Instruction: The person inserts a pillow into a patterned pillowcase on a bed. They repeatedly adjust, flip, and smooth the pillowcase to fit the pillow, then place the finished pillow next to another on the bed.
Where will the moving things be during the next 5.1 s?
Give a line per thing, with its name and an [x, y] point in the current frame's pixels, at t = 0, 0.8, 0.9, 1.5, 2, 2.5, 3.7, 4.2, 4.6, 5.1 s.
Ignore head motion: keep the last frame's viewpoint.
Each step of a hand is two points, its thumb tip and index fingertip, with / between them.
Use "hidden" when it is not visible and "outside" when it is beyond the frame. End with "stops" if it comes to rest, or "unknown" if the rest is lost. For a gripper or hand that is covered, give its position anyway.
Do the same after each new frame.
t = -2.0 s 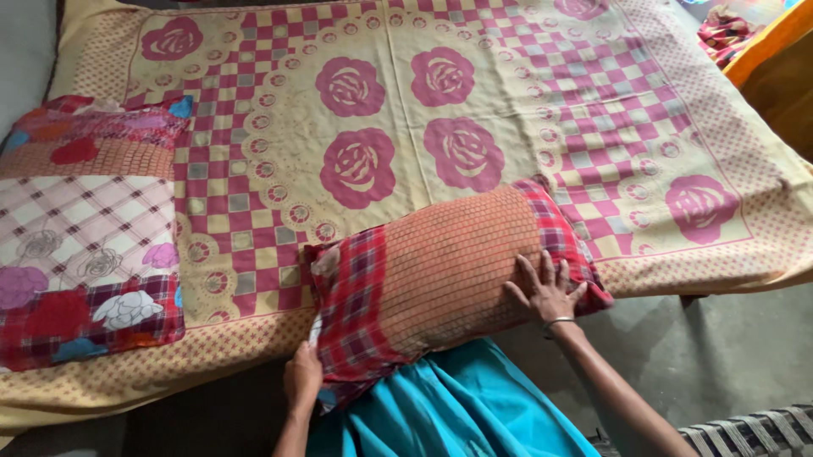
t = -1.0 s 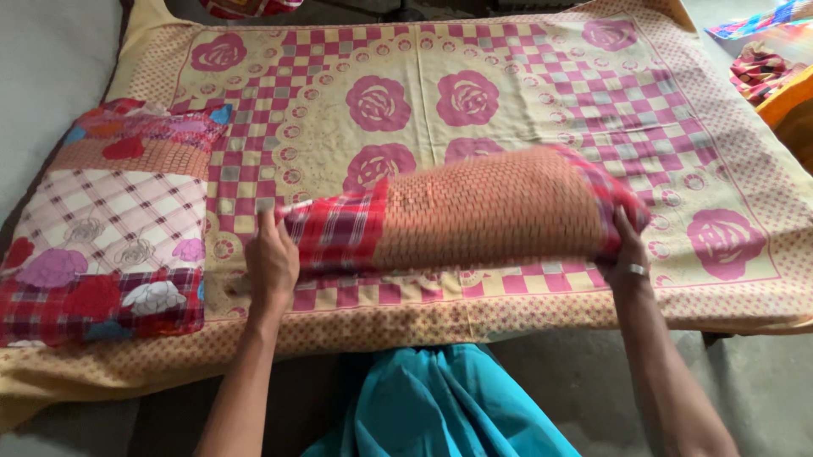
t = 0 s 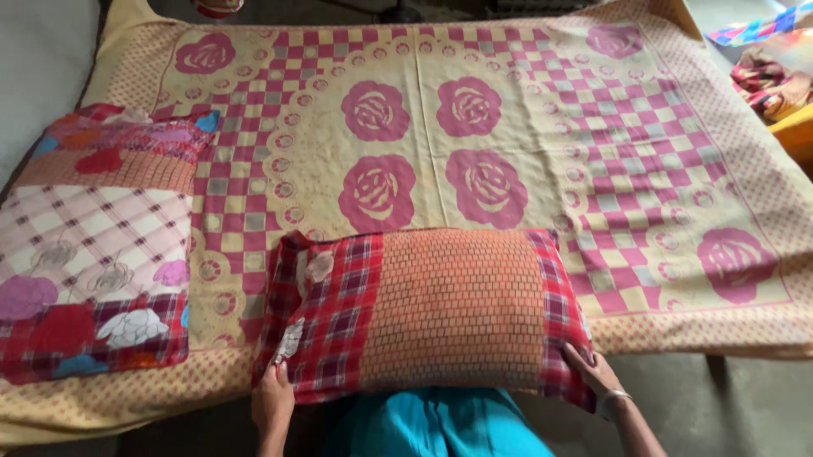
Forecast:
pillow in orange and red plaid pillowcase: [432, 314] [417, 321] [417, 322] [412, 314] [414, 319] [416, 318] [422, 329] stops
left hand: [286, 356]/[279, 360] [290, 319]/[283, 327] [287, 302]/[282, 321] [277, 285]/[273, 298] [270, 288]/[266, 298] [268, 293]/[262, 303] [296, 287]/[274, 287] [290, 336]/[276, 345] [280, 329]/[264, 338] [270, 365]/[271, 382]
right hand: [568, 342]/[561, 344] [550, 315]/[558, 319] [557, 300]/[572, 300] [504, 299]/[515, 272] [522, 282]/[531, 262] [516, 222]/[514, 229] [525, 287]/[550, 264] [539, 286]/[569, 265] [559, 283]/[578, 270] [572, 367]/[574, 368]

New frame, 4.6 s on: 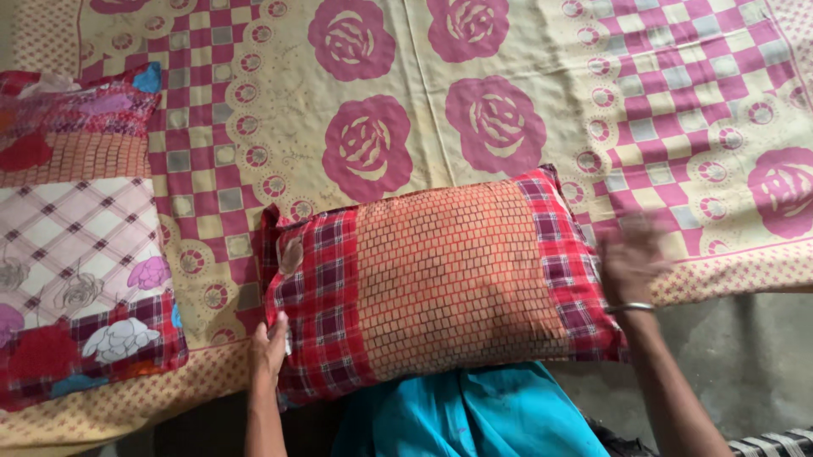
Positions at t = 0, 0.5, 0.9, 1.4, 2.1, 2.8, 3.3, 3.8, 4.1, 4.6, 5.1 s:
pillow in orange and red plaid pillowcase: [434, 286] [435, 296] [438, 293] [443, 306] [438, 294] [427, 298] [431, 300] [430, 290] [424, 300] [413, 298] [444, 289]
left hand: [285, 315]/[271, 322] [281, 355]/[287, 367] [272, 356]/[276, 360] [282, 329]/[273, 333] [262, 212]/[259, 219] [272, 251]/[271, 254] [285, 300]/[281, 307] [284, 317]/[285, 318] [272, 319]/[277, 328] [272, 323]/[273, 334] [286, 330]/[285, 333]
right hand: [595, 244]/[616, 223] [605, 332]/[606, 328] [624, 325]/[619, 332] [618, 282]/[613, 291] [565, 182]/[573, 195] [468, 261]/[488, 227] [440, 276]/[455, 237] [430, 251]/[447, 209] [410, 262]/[419, 233] [365, 314]/[368, 279] [333, 279]/[332, 244]

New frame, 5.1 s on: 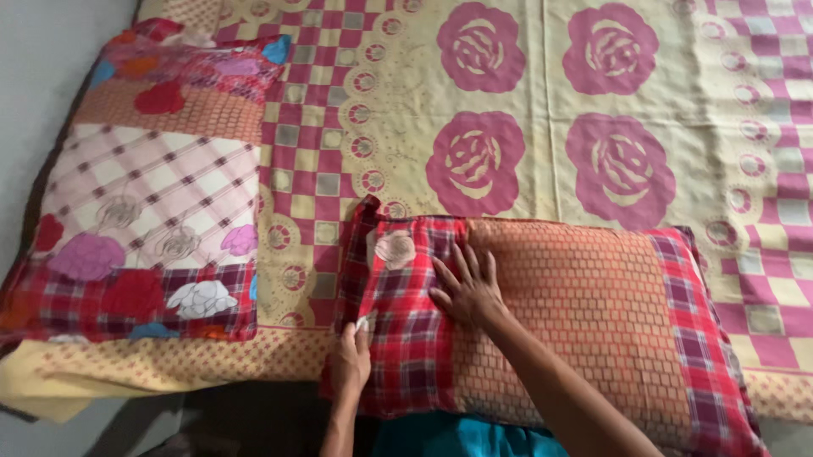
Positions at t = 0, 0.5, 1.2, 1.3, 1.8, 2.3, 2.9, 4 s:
pillow in orange and red plaid pillowcase: [536, 324] [509, 310] [522, 322] [521, 325] [529, 306] [526, 339] [517, 325] [525, 330]
left hand: [362, 323]/[357, 325] [353, 335]/[345, 350] [536, 260]/[493, 209] [561, 278]/[533, 224] [538, 263]/[510, 223] [476, 347]/[447, 305] [471, 323]/[440, 283] [372, 382]/[355, 371]
right hand: [427, 286]/[431, 249] [606, 303]/[634, 270] outside [727, 258]/[770, 238] [581, 254]/[598, 224] [530, 381]/[547, 335] [512, 344]/[527, 303] [692, 395]/[697, 370]

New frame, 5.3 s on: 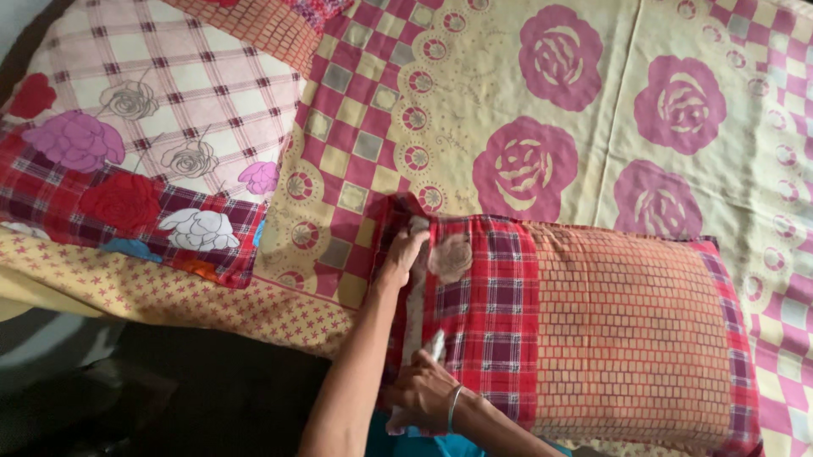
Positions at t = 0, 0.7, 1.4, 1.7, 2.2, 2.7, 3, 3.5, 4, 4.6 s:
pillow in orange and red plaid pillowcase: [569, 333] [582, 320] [576, 332] [585, 329] [598, 349] [586, 336] [581, 336] [575, 332] stops
left hand: [425, 236]/[422, 228] [436, 209]/[427, 200] [431, 244]/[428, 214] [425, 249]/[428, 220] [402, 281]/[407, 262] [389, 334]/[389, 323] [395, 325]/[405, 317] [367, 330]/[396, 325] [394, 330]/[393, 334] [368, 370]/[400, 347]
right hand: [393, 423]/[391, 402] [393, 414]/[385, 405] [437, 202]/[436, 205] [421, 209]/[419, 201] [585, 298]/[597, 270] [424, 370]/[420, 327] [429, 374]/[426, 335] [434, 382]/[429, 340] [438, 403]/[415, 394] [438, 408]/[405, 380]

